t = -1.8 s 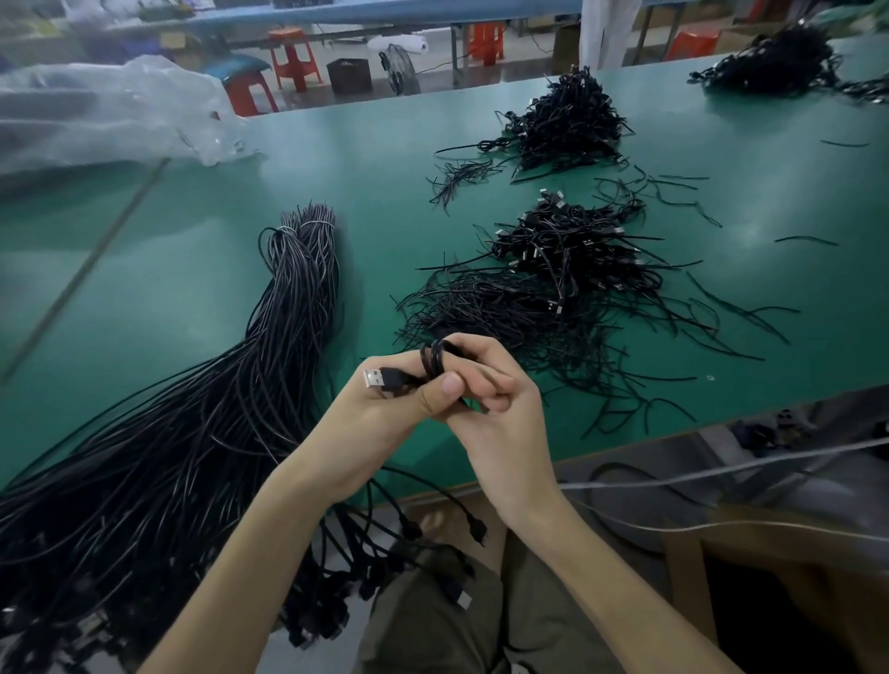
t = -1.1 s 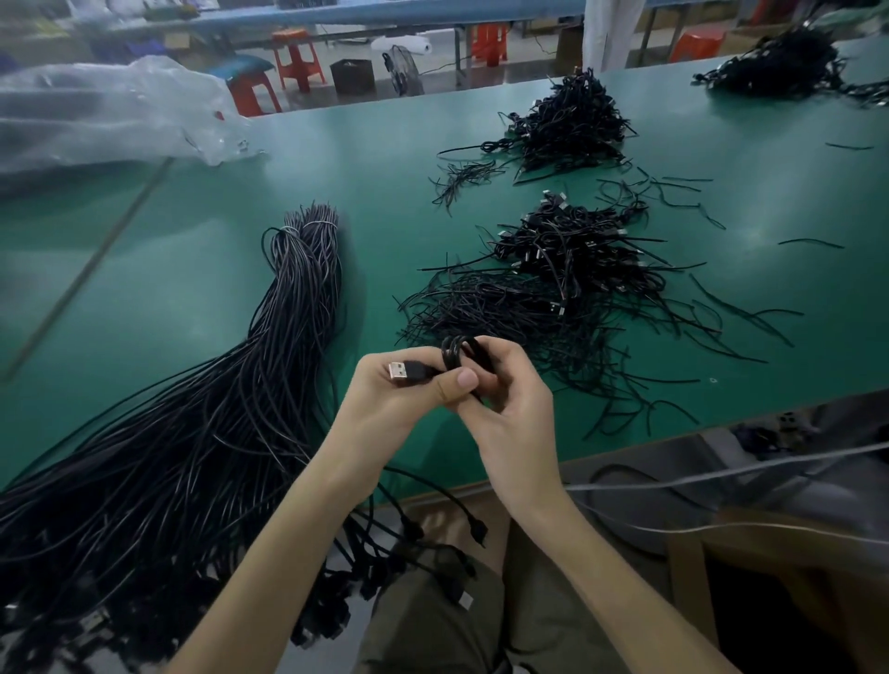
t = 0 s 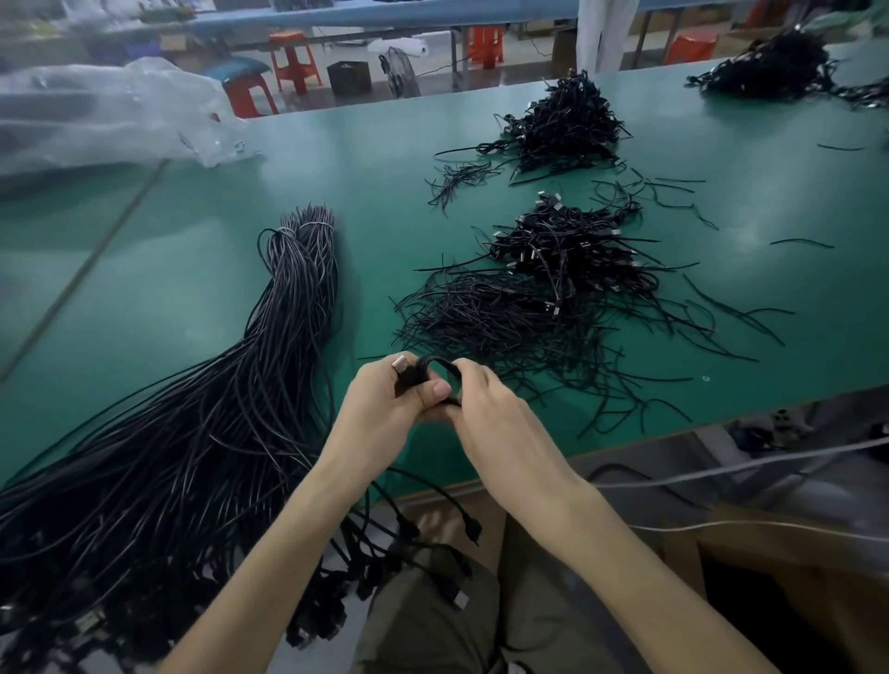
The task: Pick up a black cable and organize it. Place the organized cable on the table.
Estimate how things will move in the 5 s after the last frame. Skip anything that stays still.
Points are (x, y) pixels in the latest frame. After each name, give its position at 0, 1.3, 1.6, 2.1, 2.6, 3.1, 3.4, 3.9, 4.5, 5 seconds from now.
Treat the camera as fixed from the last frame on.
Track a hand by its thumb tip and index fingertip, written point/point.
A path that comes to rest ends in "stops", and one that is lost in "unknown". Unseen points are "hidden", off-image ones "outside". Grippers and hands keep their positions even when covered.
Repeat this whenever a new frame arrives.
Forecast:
coiled black USB cable: (436, 372) (498, 325) (500, 324) (499, 323) (487, 331) (485, 331) (486, 330) (482, 336) (491, 335) (489, 343)
black twist tie: hidden hidden hidden (407, 306) (476, 341) stops
left hand: (436, 385)/(433, 395) (434, 315)/(423, 312) (432, 317)/(425, 319) (391, 295)/(398, 303) (472, 337)/(457, 328) (466, 347)/(471, 339) (466, 357)/(475, 344) (457, 353)/(479, 335) (467, 353)/(458, 351) (472, 355)/(464, 348)
right hand: (445, 403)/(455, 364) (494, 333)/(499, 374) (495, 332)/(502, 376) (497, 329)/(501, 374) (485, 338)/(484, 376) (478, 337)/(488, 378) (480, 331)/(486, 376) (478, 332)/(482, 376) (487, 329)/(487, 371) (489, 335)/(481, 380)

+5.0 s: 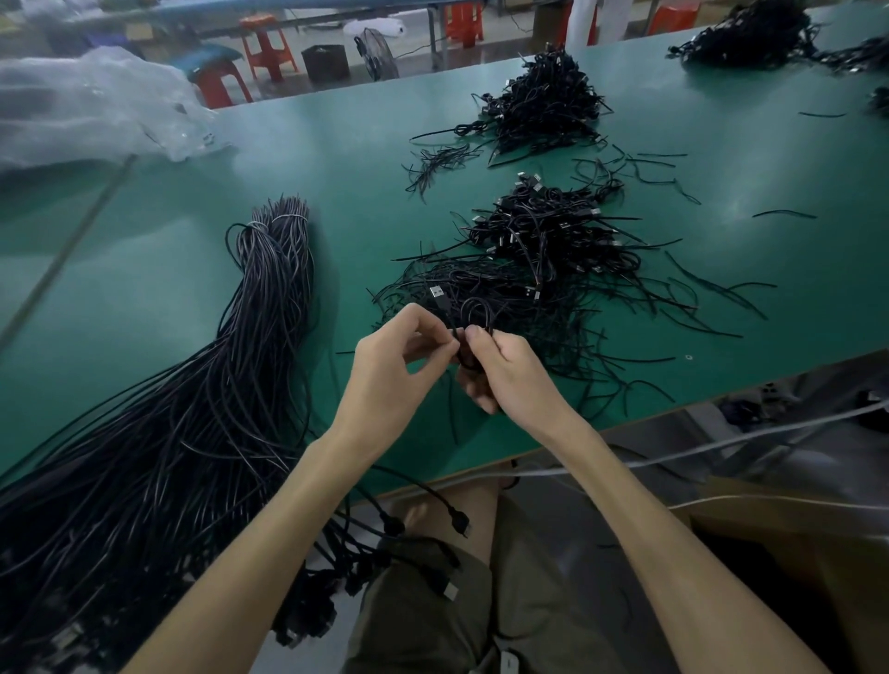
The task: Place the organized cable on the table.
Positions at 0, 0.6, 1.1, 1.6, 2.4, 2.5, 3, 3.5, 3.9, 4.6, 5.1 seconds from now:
black twist tie: (458, 338) (464, 338) (483, 346) (489, 345) (469, 339) (472, 340) (476, 335) (470, 338) stops
left hand: (453, 347)/(445, 341) (451, 337)/(459, 326) (491, 360)/(506, 292) (487, 346)/(498, 319) (469, 341)/(466, 343) (469, 343)/(467, 342) (471, 334)/(477, 323) (465, 338)/(467, 338) (461, 333)/(455, 341) (462, 336)/(460, 339) (461, 335)/(450, 325)
right hand: (470, 325)/(465, 371) (471, 325)/(465, 356) (474, 325)/(469, 362) (482, 322)/(498, 364) (470, 317)/(488, 378) (472, 317)/(489, 377) (477, 319)/(489, 378) (471, 313)/(476, 385) (464, 324)/(465, 362) (480, 315)/(487, 361) (476, 319)/(484, 364)

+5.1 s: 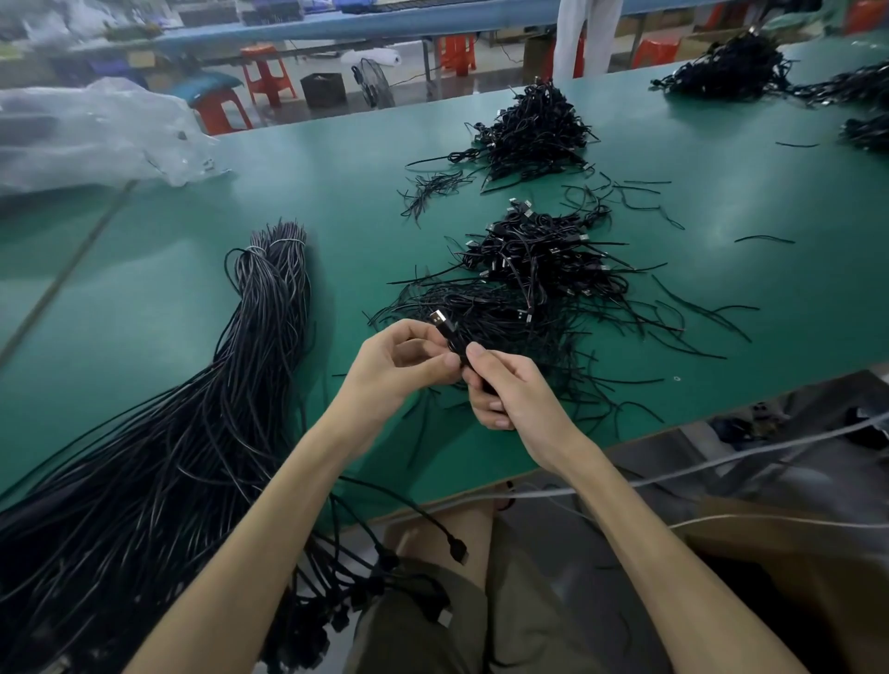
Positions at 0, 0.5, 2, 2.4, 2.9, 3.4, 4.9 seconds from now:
coiled black USB cable: (464, 352) (466, 353) (464, 347) (458, 351) (452, 358) (453, 354) (473, 368)
left hand: (456, 361)/(445, 351) (451, 350)/(458, 356) (463, 362)/(463, 357) (464, 370)/(454, 353) (454, 364)/(457, 373) (444, 358)/(457, 381) (466, 368)/(448, 390)
right hand: (471, 345)/(479, 390) (472, 344)/(477, 387) (468, 344)/(462, 383) (464, 349)/(446, 379) (459, 352)/(453, 397) (461, 348)/(456, 392) (474, 356)/(472, 352)

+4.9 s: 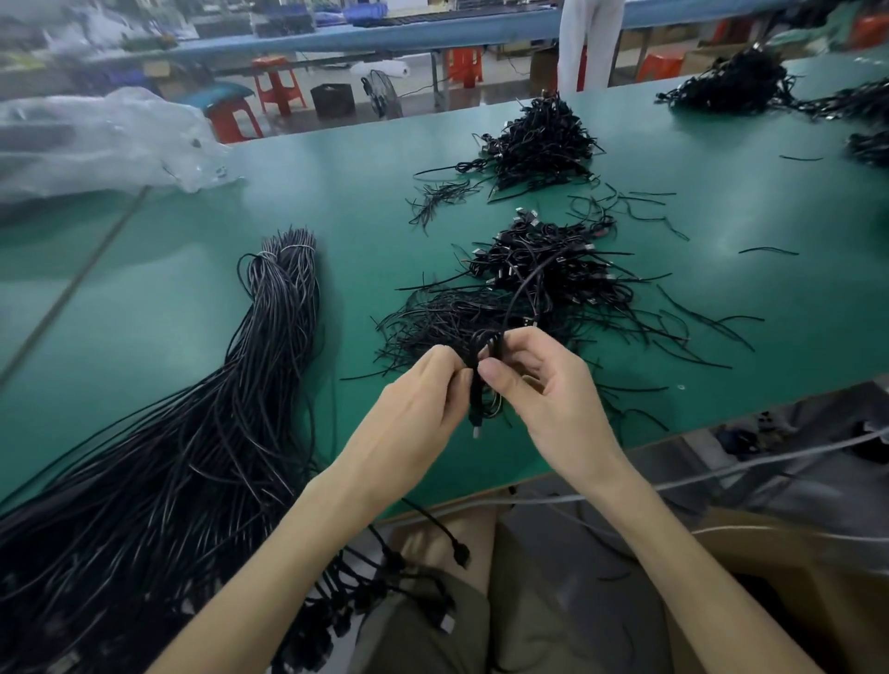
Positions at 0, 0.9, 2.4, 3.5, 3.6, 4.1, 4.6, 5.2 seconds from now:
coiled black USB cable: (481, 372) (491, 375) (495, 408) (468, 395) (469, 383) (463, 397) (451, 395) (472, 406)
black twist tie: hidden hidden hidden hidden hidden (454, 386) (443, 381) (464, 404)
left hand: (473, 372)/(455, 393) (470, 353)/(459, 372) (477, 383)/(466, 396) (461, 369)/(473, 415) (439, 357)/(443, 399) (439, 374)/(437, 392) (428, 371)/(420, 386) (462, 409)/(446, 416)
right hand: (481, 361)/(480, 356) (527, 326)/(487, 405) (490, 365)/(477, 358) (485, 427)/(480, 359) (485, 437)/(517, 340) (519, 396)/(497, 378) (523, 375)/(552, 312) (450, 438)/(445, 420)

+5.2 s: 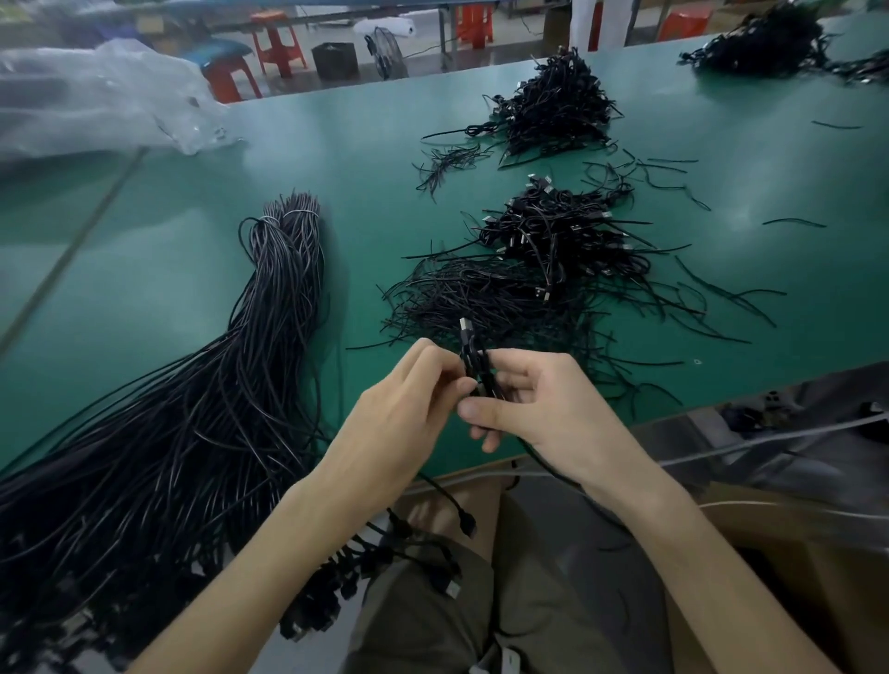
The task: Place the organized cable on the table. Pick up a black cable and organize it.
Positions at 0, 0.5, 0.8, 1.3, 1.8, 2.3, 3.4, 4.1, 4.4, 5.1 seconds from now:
coiled black USB cable: (481, 372) (475, 352) (488, 349) (470, 387) hidden hidden hidden hidden hidden hidden
bundle of long black cables: (217, 393) (217, 393) (217, 393) (217, 393) (217, 393) (198, 393) (202, 401) (204, 391) stops
left hand: (470, 375)/(453, 382) (455, 354)/(456, 382) (463, 349)/(463, 386) (467, 386)/(459, 407) (307, 296)/(288, 283) (291, 275)/(264, 272) (284, 277)/(271, 272) (302, 291)/(305, 251) (306, 290)/(310, 249) (311, 292)/(314, 252)
right hand: (457, 404)/(453, 386) (450, 386)/(456, 343) (472, 375)/(480, 339) (507, 374)/(464, 357) (533, 214)/(582, 154) (379, 341)/(386, 317) (370, 348)/(382, 333) (364, 337)/(379, 313) (365, 336)/(380, 313) (364, 245)/(362, 258)

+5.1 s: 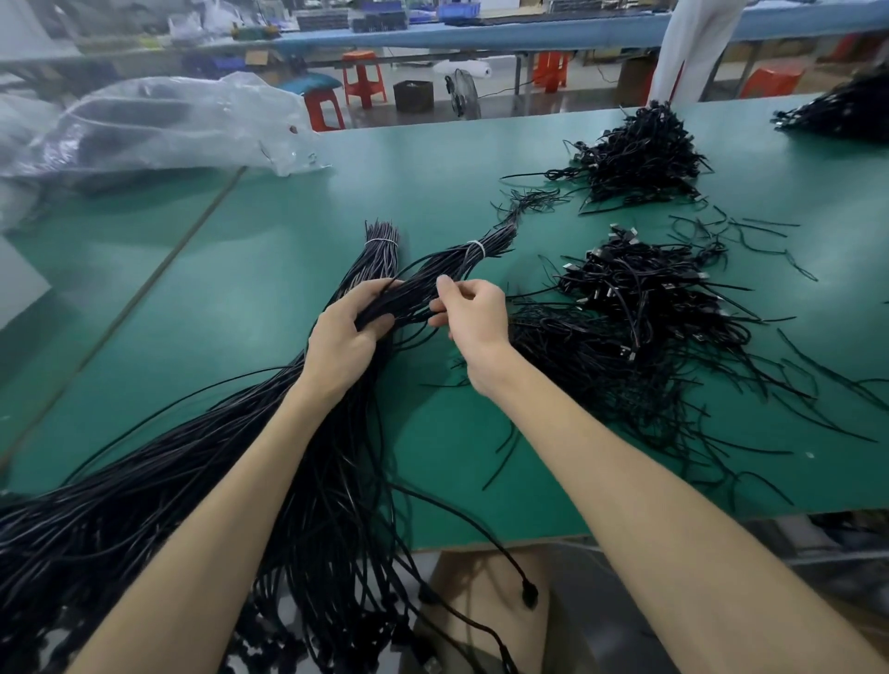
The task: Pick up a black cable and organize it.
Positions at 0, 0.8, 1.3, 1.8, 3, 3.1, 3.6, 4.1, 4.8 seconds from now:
black USB cable: (429, 314) (429, 334) (490, 366) (449, 367) (576, 333) (581, 338) (573, 366) (564, 396) (503, 419)
left hand: (387, 321)/(397, 283) (377, 315)/(370, 286) (484, 367)/(491, 398) (494, 285)/(505, 312) (416, 311)/(441, 324) (413, 305)/(433, 307) (449, 291)/(501, 318) (476, 286)/(515, 374) (523, 474)/(473, 509)
right hand: (446, 282)/(441, 294) (454, 273)/(442, 314) (624, 233)/(614, 249) (568, 265)/(519, 289) (577, 328)/(557, 332) (564, 340)/(544, 345) (543, 386)/(526, 388) (531, 411)/(573, 387) (513, 404)/(549, 442)

